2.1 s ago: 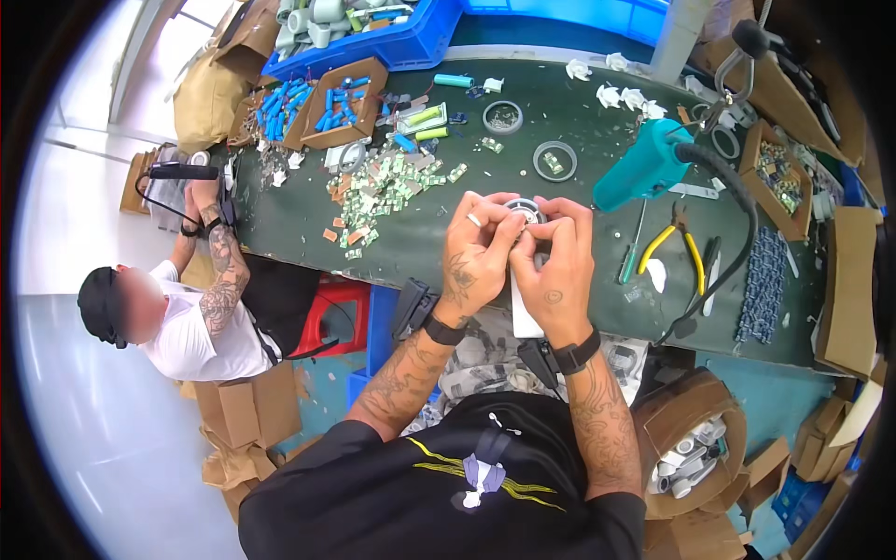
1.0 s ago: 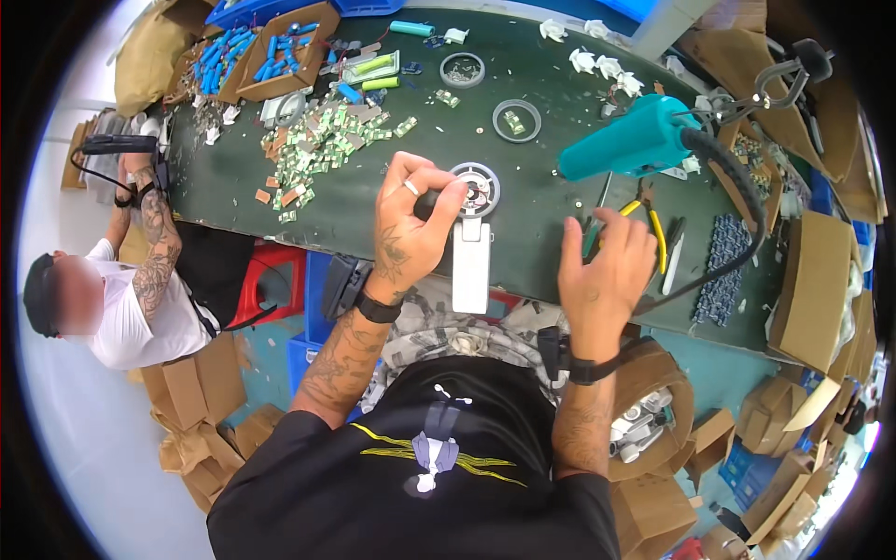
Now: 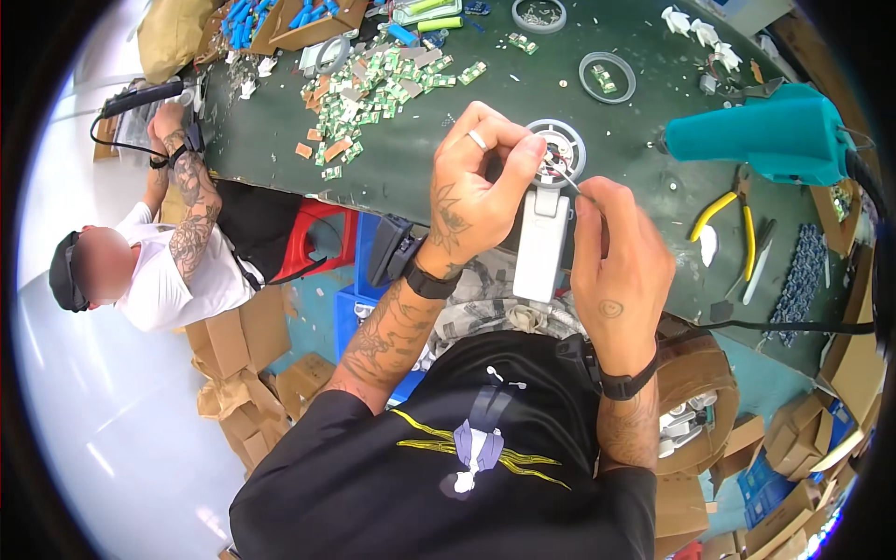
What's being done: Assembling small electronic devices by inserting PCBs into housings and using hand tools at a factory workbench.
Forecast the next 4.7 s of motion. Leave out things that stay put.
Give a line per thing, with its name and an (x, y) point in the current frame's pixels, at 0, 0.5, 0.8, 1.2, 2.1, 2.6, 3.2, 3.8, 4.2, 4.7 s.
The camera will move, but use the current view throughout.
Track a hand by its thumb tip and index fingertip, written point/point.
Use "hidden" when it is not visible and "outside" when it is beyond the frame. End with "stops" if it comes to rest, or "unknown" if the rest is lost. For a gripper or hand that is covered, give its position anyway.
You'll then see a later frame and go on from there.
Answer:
white handheld fan housing with wired circuit board: (546, 207) (547, 207) (548, 205) (551, 204) (546, 204) (551, 204) (553, 206) (548, 210) (502, 215) (524, 195)
small green-handled screwdriver: (585, 199) (587, 196) (588, 196) (599, 203) (596, 202) (596, 200) (603, 174) (595, 194) (515, 178) (594, 158)
right hand: (583, 207)/(586, 195) (587, 206)/(590, 191) (584, 201)/(590, 188) (572, 190)/(586, 192) (555, 173)/(583, 202) (560, 184)/(589, 208) (565, 172)/(578, 166) (574, 183)/(575, 169) (525, 183)/(541, 180) (569, 161)/(590, 161)

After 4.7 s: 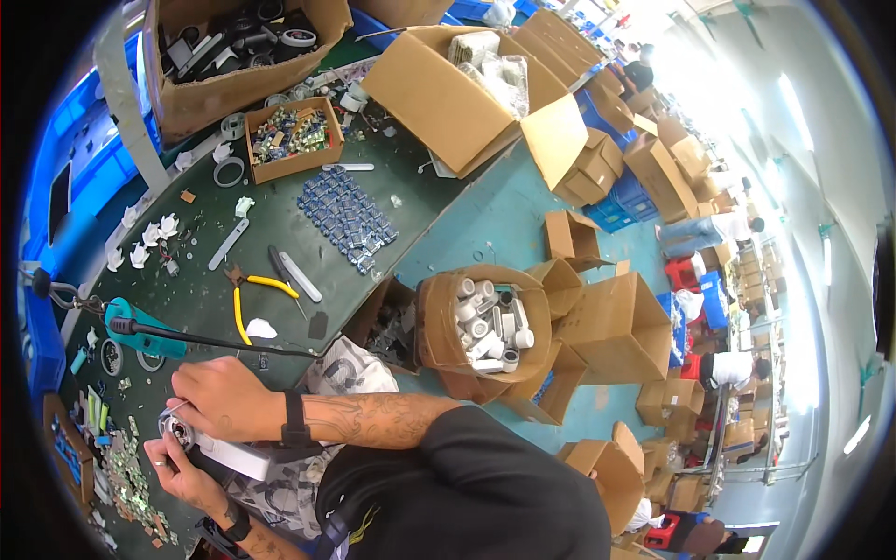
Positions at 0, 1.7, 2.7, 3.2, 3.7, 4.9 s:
white handheld fan housing with wired circuit board: (207, 445) (219, 425) (208, 424) (217, 428) (217, 432) (210, 454)
small green-handled screwdriver: (179, 405) hidden hidden hidden (215, 391) (190, 443)
left hand: (165, 436)/(177, 454) (181, 409)/(184, 410) (169, 411)/(171, 412) (178, 417)/(182, 422) (184, 420)/(187, 422) (160, 445)/(164, 441)
right hand: (184, 414)/(188, 401) (201, 396)/(202, 390) (183, 401)/(182, 395) (191, 395)/(184, 385) (199, 405)/(194, 401) (192, 437)/(185, 424)

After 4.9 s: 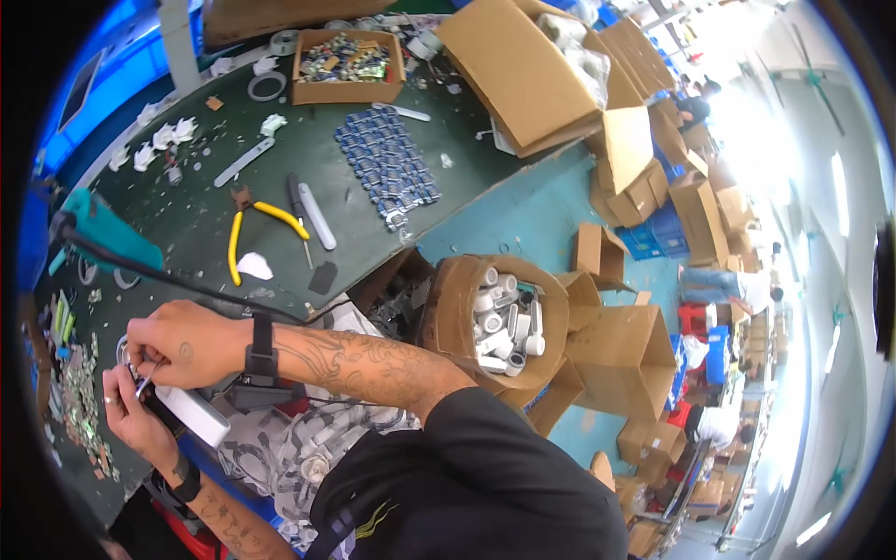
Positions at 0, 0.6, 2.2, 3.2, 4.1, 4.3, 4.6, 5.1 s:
white handheld fan housing with wired circuit board: (168, 396) (178, 380) (189, 348) (177, 376) (173, 379) (171, 377) stops
small green-handled screwdriver: (146, 381) hidden hidden (185, 331) (184, 348) (182, 347) (180, 347) (178, 341)
left hand: (119, 373)/(124, 370) (139, 356)/(145, 364) (138, 345)/(143, 343) (144, 364)/(146, 361) stops
right hand: (150, 374)/(145, 358) (164, 361)/(160, 345) (170, 300)/(166, 288) (168, 339)/(162, 333) (167, 358)/(157, 344) (164, 355)/(153, 342) stops

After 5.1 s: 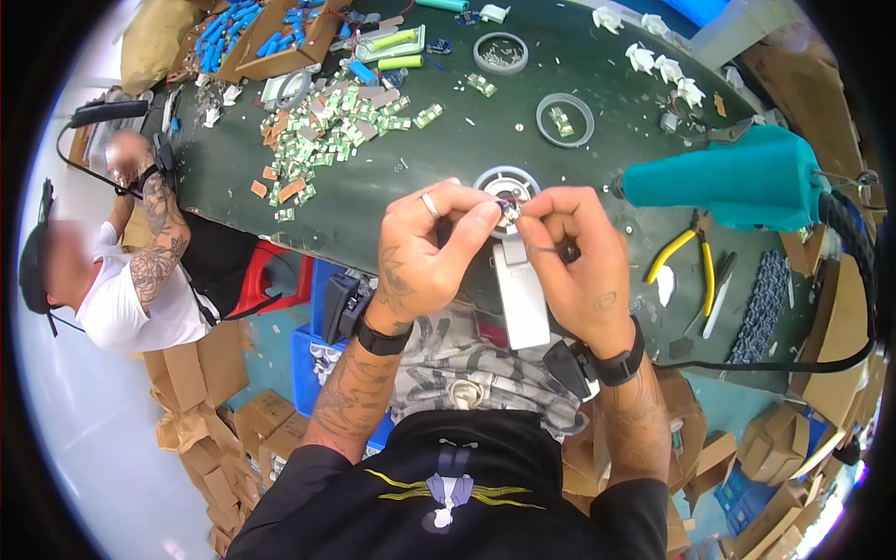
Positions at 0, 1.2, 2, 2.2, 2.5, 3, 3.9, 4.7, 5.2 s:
white handheld fan housing with wired circuit board: (515, 253) (519, 257) (521, 257) (517, 260) (520, 260) (540, 264) (479, 238) (446, 211) (452, 223)
small green-handled screwdriver: (563, 251) (569, 258) (572, 258) (564, 256) (572, 255) (596, 250) (489, 218) hidden hidden
left hand: (489, 210)/(492, 212) (506, 219)/(506, 207) (507, 215)/(510, 205) (502, 221)/(505, 213) (507, 214)/(512, 203) (532, 223)/(530, 208) (443, 174)/(451, 167) (396, 125)/(403, 122) (424, 146)/(429, 141)
right hand: (524, 224)/(535, 209) (531, 229)/(545, 219) (532, 225)/(546, 214) (527, 230)/(540, 218) (534, 223)/(546, 216) (564, 221)/(570, 216) (501, 216)/(518, 203) (475, 184)/(491, 180) (463, 183)/(477, 174)

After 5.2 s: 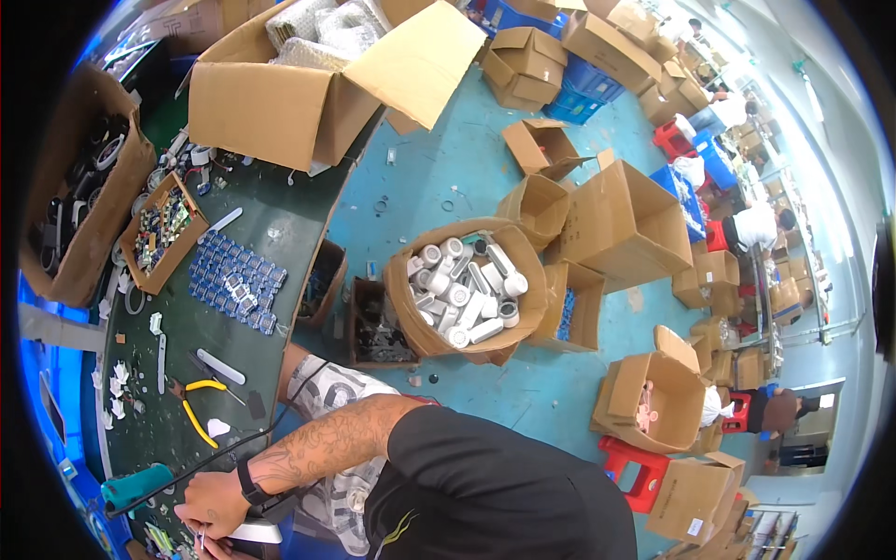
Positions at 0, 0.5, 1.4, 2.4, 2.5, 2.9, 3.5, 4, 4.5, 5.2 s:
white handheld fan housing with wired circuit board: (241, 529) (232, 518) (229, 522) (232, 520) (234, 514) (220, 524) (216, 545) outside outside outside
small green-handled screwdriver: hidden hidden (213, 494) (211, 486) (209, 484) (205, 482) outside (246, 509) (247, 498) (244, 495)
left hand: (202, 539)/(202, 532) (201, 526)/(189, 514) (208, 534)/(199, 527) (234, 522)/(219, 531) (255, 512)/(231, 527) (238, 532)/(223, 533) (253, 556)/(235, 546) outside outside outside
right hand: (210, 533)/(205, 522) (206, 527)/(202, 518) (210, 506)/(203, 503) (204, 497)/(186, 493) (201, 496)/(180, 489) (187, 489)/(174, 484) outside (229, 516)/(204, 508) (234, 508)/(214, 505) (233, 502)/(215, 502)

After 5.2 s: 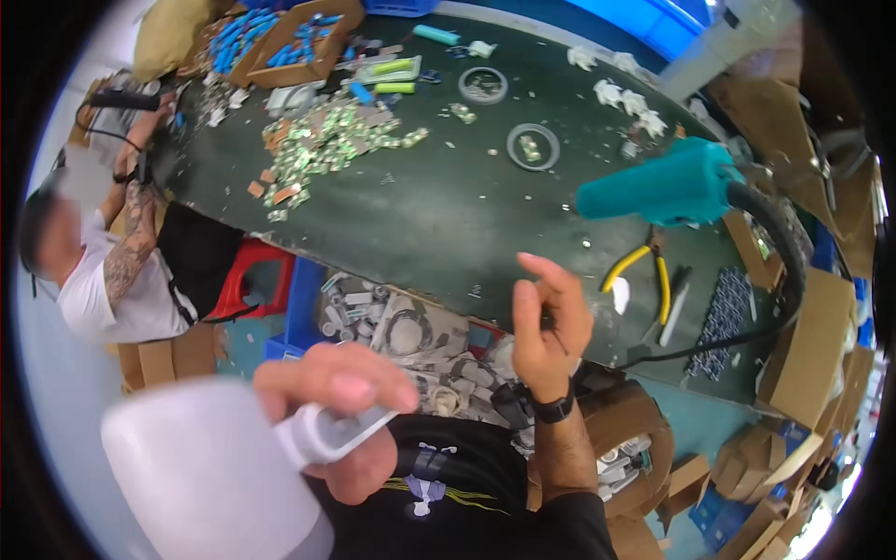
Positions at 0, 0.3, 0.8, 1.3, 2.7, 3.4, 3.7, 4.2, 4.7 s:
white handheld fan housing with wired circuit board: (245, 462) (293, 453) (483, 292) (486, 273) (490, 292) (490, 294) (486, 295) (483, 320) (488, 320)
small green-handled screwdriver: (550, 325) (549, 326) (557, 320) (570, 328) (545, 291) (538, 301) (540, 281) (550, 279) (586, 290)
left hand: (329, 432)/(261, 342) (360, 433)/(348, 343) (479, 347)/(477, 281) (474, 322)/(472, 278) (479, 321)/(477, 289) (478, 322)/(476, 291) (479, 323)/(475, 289) (496, 309)/(504, 267) (492, 303)/(503, 272)
right hand: (521, 285)/(528, 259) (519, 286)/(524, 259) (534, 283)/(537, 257) (531, 311)/(555, 271) (521, 286)/(523, 261) (515, 286)/(520, 258) (517, 285)/(519, 259) (524, 287)/(522, 260) (573, 309)/(582, 253)

